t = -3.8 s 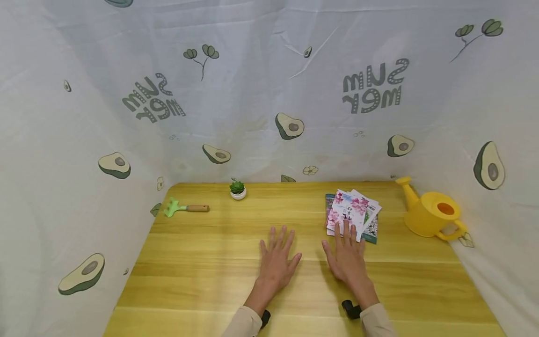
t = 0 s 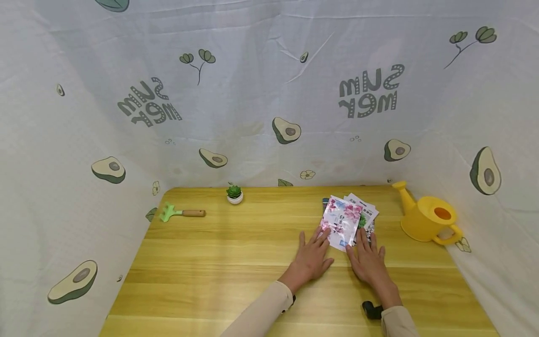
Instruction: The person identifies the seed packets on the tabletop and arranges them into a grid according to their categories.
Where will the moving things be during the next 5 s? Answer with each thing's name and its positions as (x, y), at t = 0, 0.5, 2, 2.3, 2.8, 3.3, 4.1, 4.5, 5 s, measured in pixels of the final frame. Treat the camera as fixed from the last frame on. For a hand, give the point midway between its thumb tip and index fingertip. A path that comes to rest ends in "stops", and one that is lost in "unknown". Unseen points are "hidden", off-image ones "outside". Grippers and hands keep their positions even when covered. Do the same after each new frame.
pink floral seed packet: (340, 223) (337, 229) (318, 235) (314, 237) (314, 237) (313, 239) (307, 243) (303, 245) (299, 247)
left hand: (343, 251) (339, 251) (332, 256) (328, 259) (328, 253) (329, 253) (324, 258) stops

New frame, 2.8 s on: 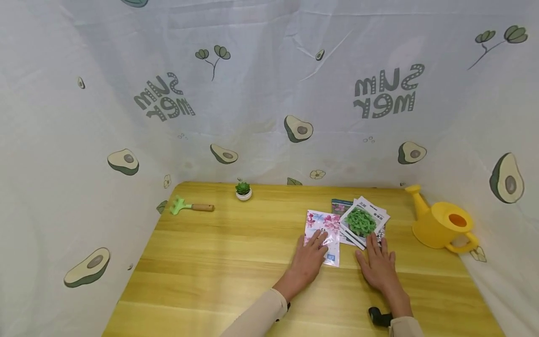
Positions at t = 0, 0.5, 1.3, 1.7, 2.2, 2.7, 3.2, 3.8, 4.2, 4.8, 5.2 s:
pink floral seed packet: (322, 238) (321, 239) (315, 243) (311, 245) (307, 247) (303, 250) (300, 252) (295, 256) (291, 259) (286, 263) (282, 265)
left hand: (336, 255) (337, 254) (332, 259) (330, 259) (328, 260) (325, 260) (324, 262) (320, 266) (316, 263) (311, 267) (306, 270)

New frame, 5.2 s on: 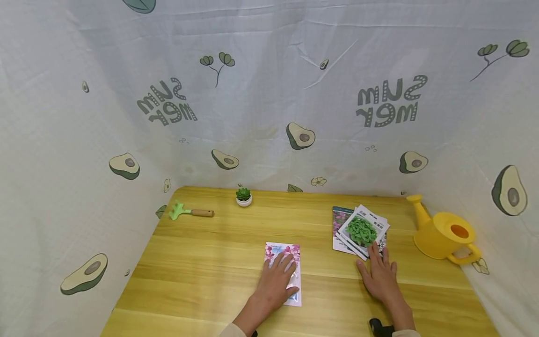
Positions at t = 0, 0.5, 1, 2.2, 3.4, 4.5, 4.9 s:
pink floral seed packet: (282, 273) (280, 275) (276, 276) (267, 279) stops
left hand: (307, 279) (304, 280) (300, 281) (291, 283) (290, 284) unknown

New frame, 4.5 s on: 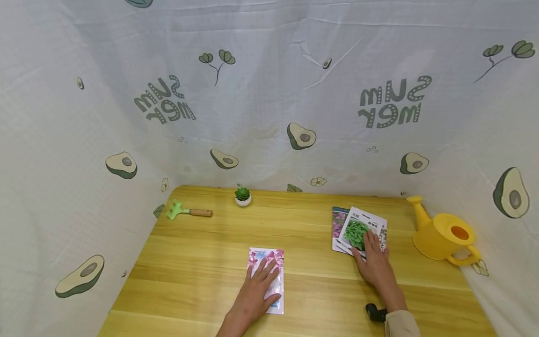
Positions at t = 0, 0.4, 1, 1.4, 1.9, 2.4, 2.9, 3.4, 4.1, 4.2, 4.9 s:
green herb seed packet: (358, 234) (357, 237) (355, 240) (353, 242) (350, 245) (348, 246) (345, 249) (343, 250) (339, 253) (338, 253) (335, 255)
right hand: (370, 242) (369, 245) (367, 250) (365, 253) (362, 255) (359, 257) (356, 260) (354, 262) (349, 264) unknown

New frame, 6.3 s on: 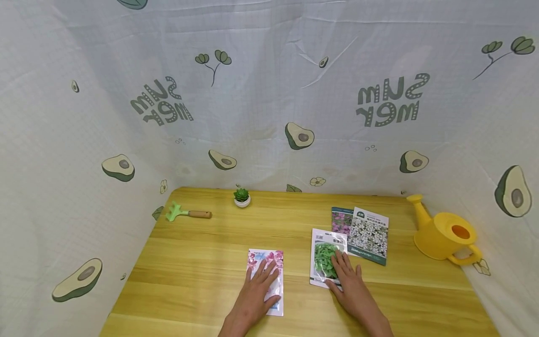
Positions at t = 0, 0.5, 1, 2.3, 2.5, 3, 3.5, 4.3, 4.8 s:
green herb seed packet: (328, 259) (325, 261) (322, 264) (317, 270) (316, 271) (314, 273) (313, 275) (311, 280) (308, 282)
right hand: (338, 270) (336, 272) (332, 275) (327, 281) (326, 283) (325, 286) (323, 288) (320, 294) (318, 296)

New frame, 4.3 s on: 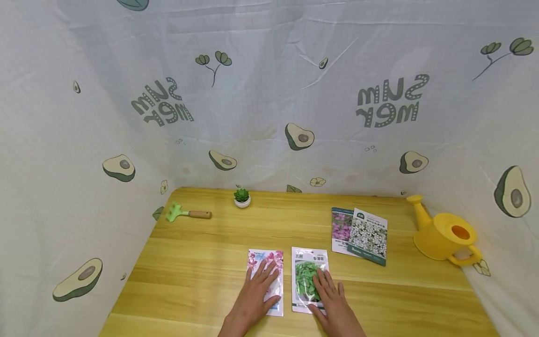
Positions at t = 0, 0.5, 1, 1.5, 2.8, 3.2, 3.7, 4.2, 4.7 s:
left hand: (290, 286) (289, 286) (289, 286) (290, 286) (295, 283) (326, 273) (359, 265) stops
right hand: (320, 294) (318, 296) (317, 297) (318, 297) (353, 263) (366, 251) (373, 252) stops

